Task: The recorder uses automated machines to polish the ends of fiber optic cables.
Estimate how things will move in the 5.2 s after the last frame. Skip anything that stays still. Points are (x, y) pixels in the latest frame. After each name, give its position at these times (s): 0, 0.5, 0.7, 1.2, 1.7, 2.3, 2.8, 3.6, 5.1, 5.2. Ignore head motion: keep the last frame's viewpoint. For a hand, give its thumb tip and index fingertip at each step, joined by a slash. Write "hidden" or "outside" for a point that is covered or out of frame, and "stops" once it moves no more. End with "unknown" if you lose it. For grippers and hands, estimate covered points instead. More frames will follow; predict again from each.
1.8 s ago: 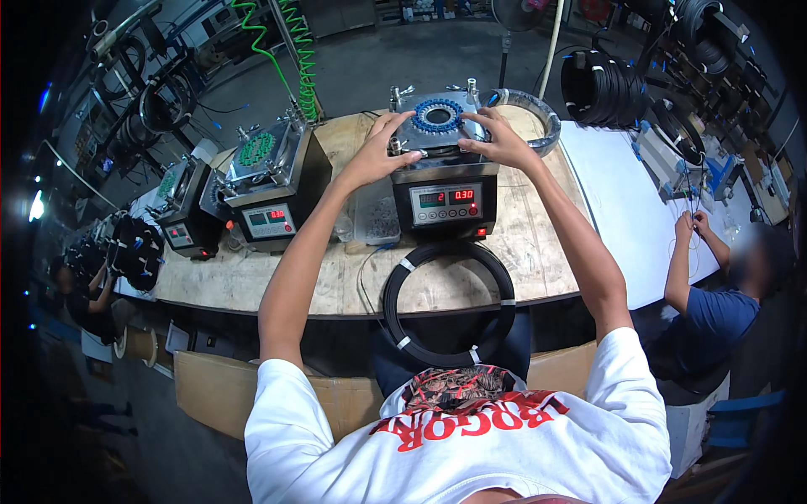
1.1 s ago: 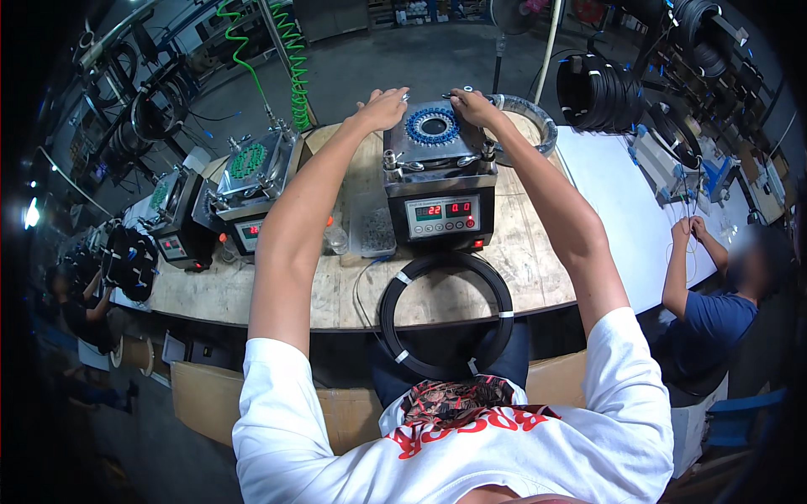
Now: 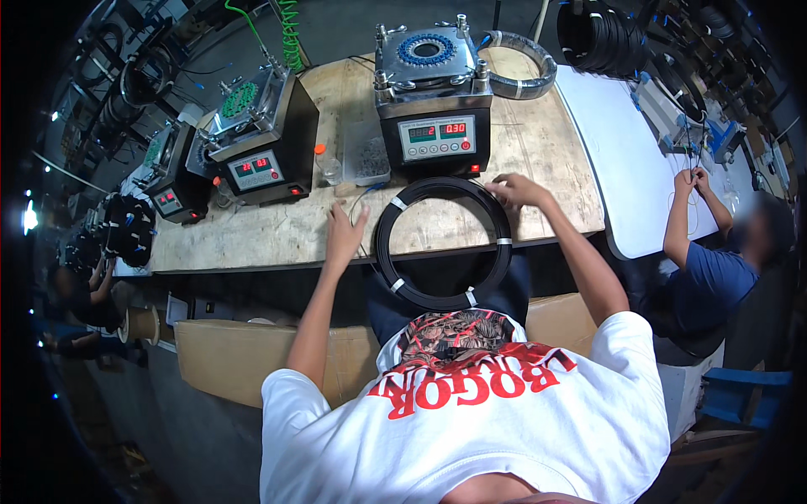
left hand: (366, 209)/(340, 201) (386, 227)/(365, 221) (385, 228)/(368, 227) (387, 221)/(376, 216) (387, 221)/(374, 218) (391, 183)/(388, 180) (448, 205)/(449, 178) (367, 156)/(368, 150) (386, 160)/(385, 156) (405, 172)/(405, 167)
right hand: (486, 186)/(494, 186) (480, 208)/(494, 195) (478, 206)/(491, 192) (475, 199)/(483, 180) (470, 195)/(473, 179) (472, 178)/(475, 169) (457, 195)/(451, 189) (457, 197)/(452, 202) stops

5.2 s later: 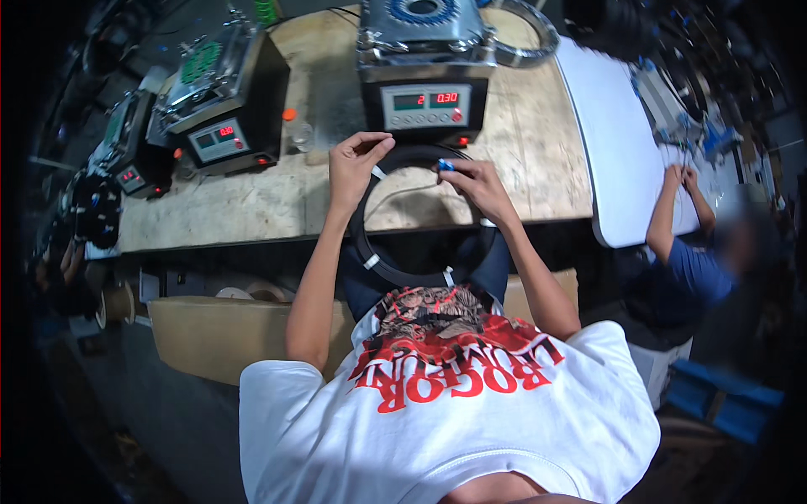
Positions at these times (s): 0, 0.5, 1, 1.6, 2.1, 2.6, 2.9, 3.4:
left hand: (391, 142)/(390, 136) (431, 166)/(433, 157) (431, 167)/(431, 158) (430, 169)/(432, 160) (430, 172)/(434, 162) (356, 125)/(358, 116) (365, 134)/(370, 124) (356, 129)/(359, 119)

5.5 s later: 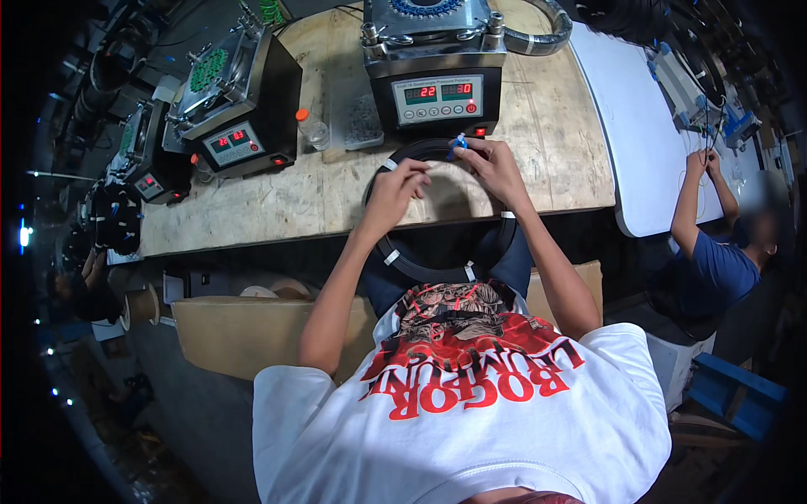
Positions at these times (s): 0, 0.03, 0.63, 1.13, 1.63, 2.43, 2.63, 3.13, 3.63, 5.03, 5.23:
black fiber cable coil with white tape and blue connectors: (440, 210) (439, 210) (442, 209) (440, 208) (439, 208) (439, 197) (444, 200) (534, 166) (724, 73) hidden hidden
left hand: (424, 181)/(430, 167) (416, 177)/(421, 165) (408, 185)/(418, 174) (396, 183)/(403, 171) (393, 174)/(389, 147) (398, 168)/(376, 156) (395, 177)/(383, 157) (468, 126)/(468, 92) unknown
right hand: (457, 151)/(452, 152) (459, 152)/(454, 149) (475, 172)/(462, 163) (483, 167)/(474, 155) (480, 174)/(478, 169) (479, 164)/(490, 144) (485, 170)/(492, 142) (609, 148)/(616, 122) unknown

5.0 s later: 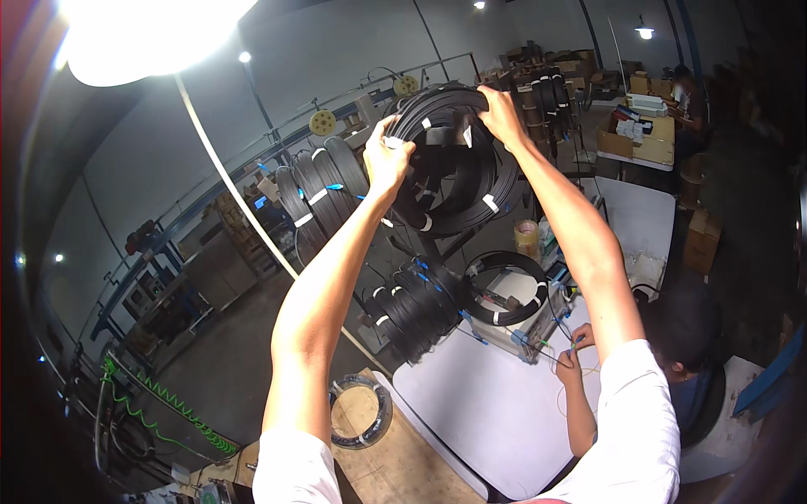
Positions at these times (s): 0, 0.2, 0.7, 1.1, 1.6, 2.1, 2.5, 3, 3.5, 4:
black fiber cable coil with white tape and blue connectors: (450, 161) (449, 162) (448, 173) (432, 177) (448, 172) hidden hidden hidden hidden hidden
left hand: (410, 146)/(397, 118) (410, 147)/(399, 120) (419, 161)/(409, 129) (412, 166)/(398, 134) (417, 192)/(398, 152) (263, 415)/(267, 383) outside/(182, 492) unknown
right hand: (485, 111)/(478, 87) (482, 114)/(476, 91) (476, 130)/(476, 118) (466, 126)/(464, 116) (480, 122)/(479, 110) (477, 178)/(486, 162) (252, 379)/(245, 366) (186, 472)/(183, 471) outside outside

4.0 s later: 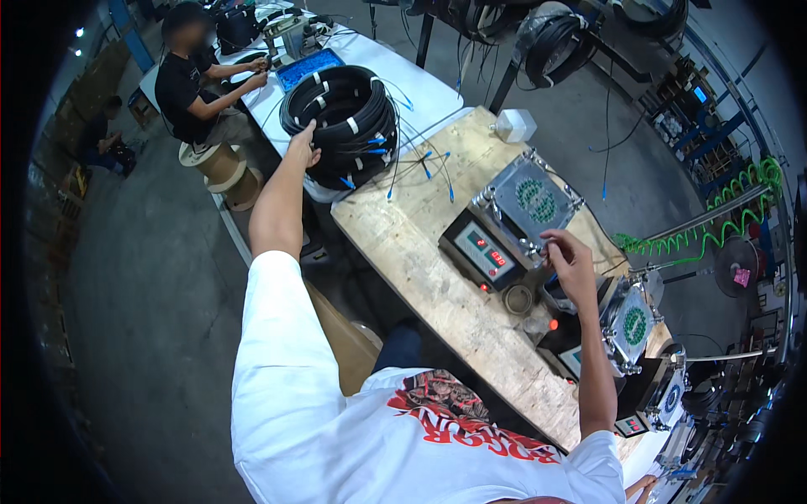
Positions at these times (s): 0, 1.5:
black fiber cable coil with white tape and blue connectors: (335, 103) (492, 274)
left hand: (313, 120)/(309, 139) (481, 270)/(507, 243)
right hand: (550, 245)/(542, 237) (545, 289)/(600, 238)

